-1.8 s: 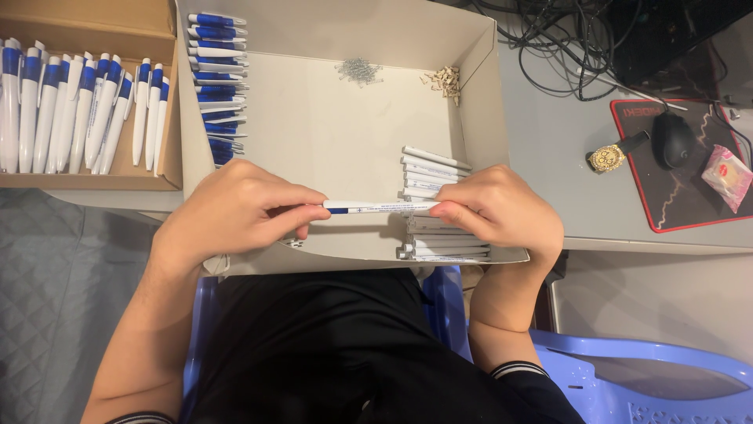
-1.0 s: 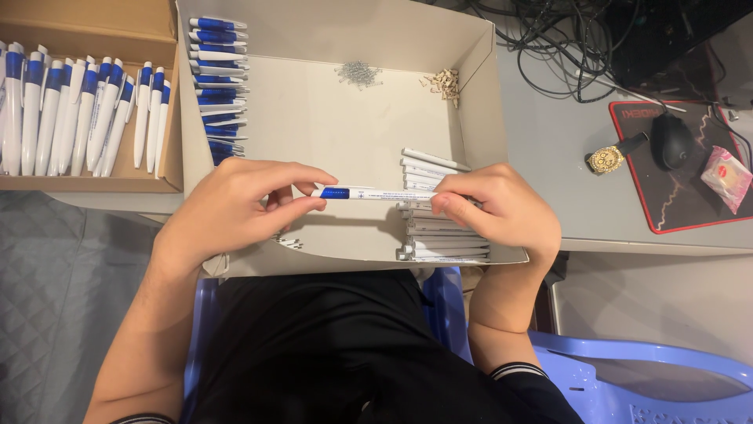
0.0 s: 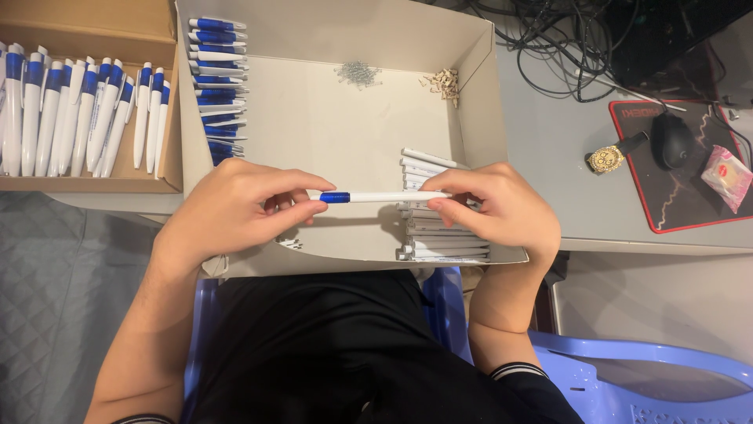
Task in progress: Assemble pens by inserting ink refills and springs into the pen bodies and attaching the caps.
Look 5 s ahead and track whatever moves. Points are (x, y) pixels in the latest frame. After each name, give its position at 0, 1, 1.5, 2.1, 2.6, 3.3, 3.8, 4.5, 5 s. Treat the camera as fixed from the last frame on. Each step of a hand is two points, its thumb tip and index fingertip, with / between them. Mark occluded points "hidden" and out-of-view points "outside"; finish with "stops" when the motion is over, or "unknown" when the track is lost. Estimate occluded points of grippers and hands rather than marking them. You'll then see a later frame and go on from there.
left hand: (321, 207)/(333, 196) (324, 220)/(330, 206) (322, 209)/(327, 203) (321, 205)/(324, 204) (320, 203)/(323, 210) (320, 206)/(318, 220) (323, 212)/(325, 205) (324, 207)/(315, 220) (327, 214)/(319, 222)
right hand: (433, 201)/(425, 202) (436, 194)/(434, 210) (443, 191)/(436, 217) (433, 197)/(433, 213) (432, 200)/(430, 208) (430, 203)/(430, 202) (437, 196)/(452, 223) (430, 203)/(432, 208) (430, 204)/(430, 207)

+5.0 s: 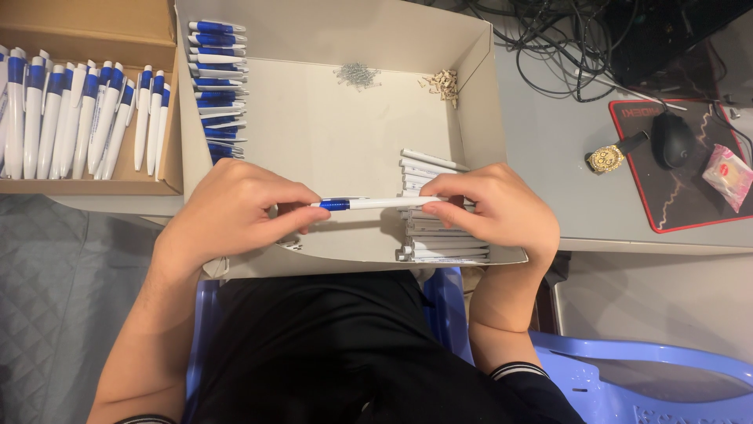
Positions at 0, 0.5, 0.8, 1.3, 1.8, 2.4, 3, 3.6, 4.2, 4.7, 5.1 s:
left hand: (326, 215)/(319, 222) (330, 221)/(319, 211) (324, 213)/(325, 206) (323, 210)/(322, 215) (326, 225)/(336, 204) (322, 210)/(331, 193) (319, 204)/(327, 208) (316, 197)/(319, 213) (313, 199)/(311, 229) (324, 226)/(330, 217) (323, 217)/(332, 203)
right hand: (429, 205)/(429, 207) (431, 199)/(446, 223) (430, 200)/(443, 221) (428, 205)/(429, 209) (428, 207)/(425, 206) (435, 196)/(436, 217) (429, 205)/(429, 200) (429, 204)/(429, 195) (429, 204)/(430, 199) (435, 194)/(436, 221) (434, 195)/(448, 227)

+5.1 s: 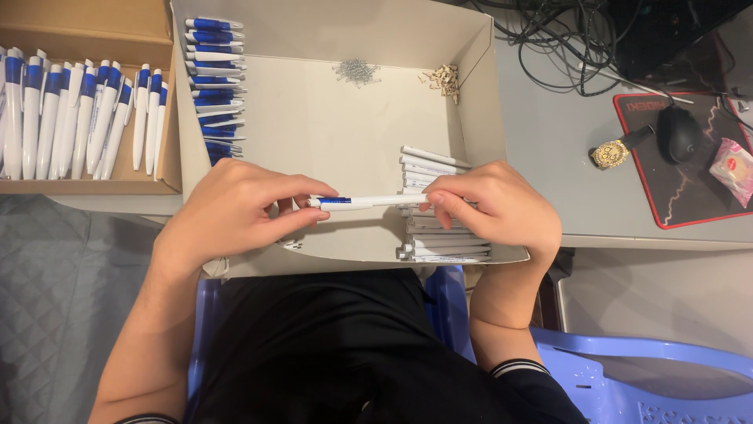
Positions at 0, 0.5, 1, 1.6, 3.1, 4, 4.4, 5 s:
blue pen cap with white clip: (334, 203) (334, 198) (334, 196) (335, 200) (329, 180) (351, 88) (432, 62) (388, 63)
left hand: (323, 214)/(332, 200) (321, 208)/(330, 202) (319, 199)/(304, 227) (318, 199)/(302, 233) (306, 182)/(315, 193) (334, 86)/(323, 120) (424, 56)/(393, 64) (410, 33)/(417, 54)
right hand: (435, 192)/(449, 223) (434, 197)/(421, 199) (431, 200)/(424, 194) (432, 198)/(424, 193) (439, 194)/(428, 189) (437, 202)/(431, 200) stops

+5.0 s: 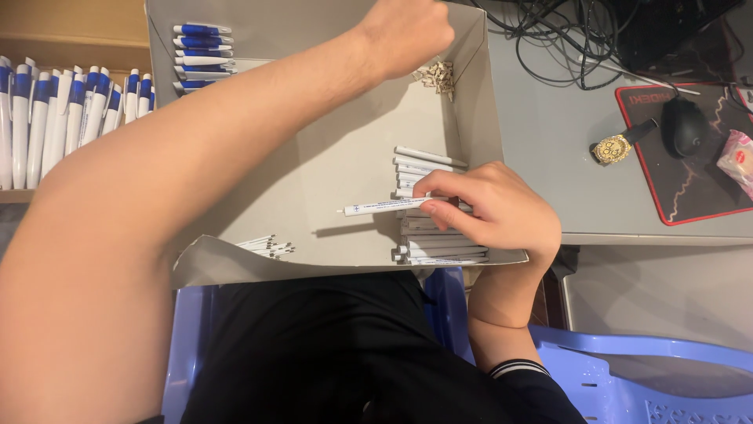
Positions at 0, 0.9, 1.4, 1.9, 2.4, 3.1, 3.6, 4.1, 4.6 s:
blue pen cap with white clip: (375, 61) (288, 67) (236, 80) (211, 102) hidden hidden hidden hidden hidden
white printed pen barrel: (394, 205) (392, 204) (392, 204) (392, 205) (393, 204) (394, 201) (407, 199) stops
thin white ink refill: (340, 211) (339, 210) (339, 209) (339, 210) (340, 210) hidden hidden hidden (357, 181)
left hand: (400, 29)/(407, 50) (276, 69)/(260, 72) (194, 71)/(192, 79) (158, 88)/(170, 104) (148, 87)/(169, 113) (342, 223)/(332, 202) (344, 198)/(336, 201) (313, 200)/(344, 194) (260, 170)/(308, 162)

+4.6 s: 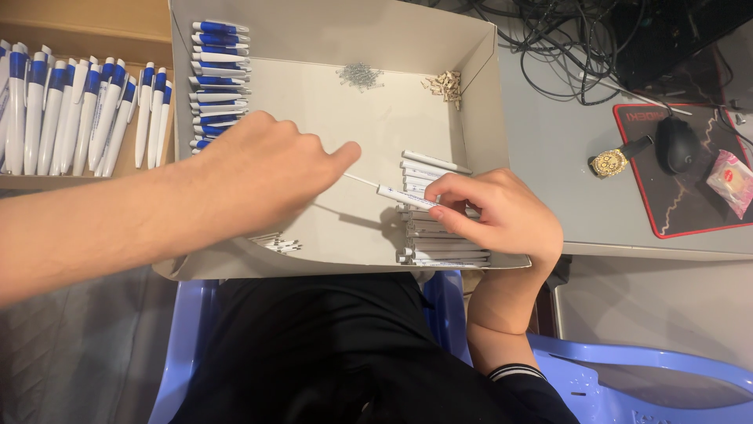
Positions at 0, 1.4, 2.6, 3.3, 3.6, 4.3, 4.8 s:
white printed pen barrel: (422, 204) (427, 203) (427, 207) (424, 209) (422, 211) (443, 188) hidden
thin white ink refill: (371, 184) (319, 141) (321, 39) (270, 216) (249, 240) hidden hidden
left hand: (276, 168)/(323, 162) (232, 142)/(256, 125) (262, 73)/(283, 70) (229, 196)/(232, 201) (222, 206)/(223, 214) (246, 227)/(246, 231) (243, 232)/(244, 242)
right hand: (435, 208)/(434, 203) (438, 206)/(435, 202) (443, 207)/(432, 208) (441, 208)/(430, 209) (438, 208)/(430, 210) (460, 192)/(456, 191) (459, 243)/(465, 246)

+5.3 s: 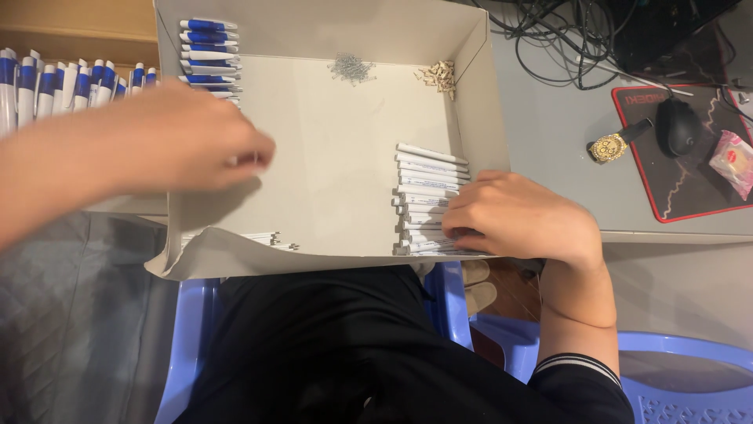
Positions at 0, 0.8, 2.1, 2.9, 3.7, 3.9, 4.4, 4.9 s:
complete white and blue pen: hidden hidden hidden hidden (135, 29) (197, 102) (342, 189) (363, 194)
left hand: (248, 166)/(244, 172) (142, 91)/(114, 101) (160, 123)/(149, 116) (142, 129)/(147, 155) (145, 32)/(97, 104) (236, 138)/(249, 115) (347, 208)/(362, 202) (308, 208)/(330, 191)
right hand: (456, 242)/(469, 237) (446, 242)/(461, 239) (432, 232)/(422, 226) (434, 234)/(425, 229) (440, 213)/(437, 220) (427, 204)/(425, 209) (403, 219)/(406, 209) (427, 198)/(429, 206)

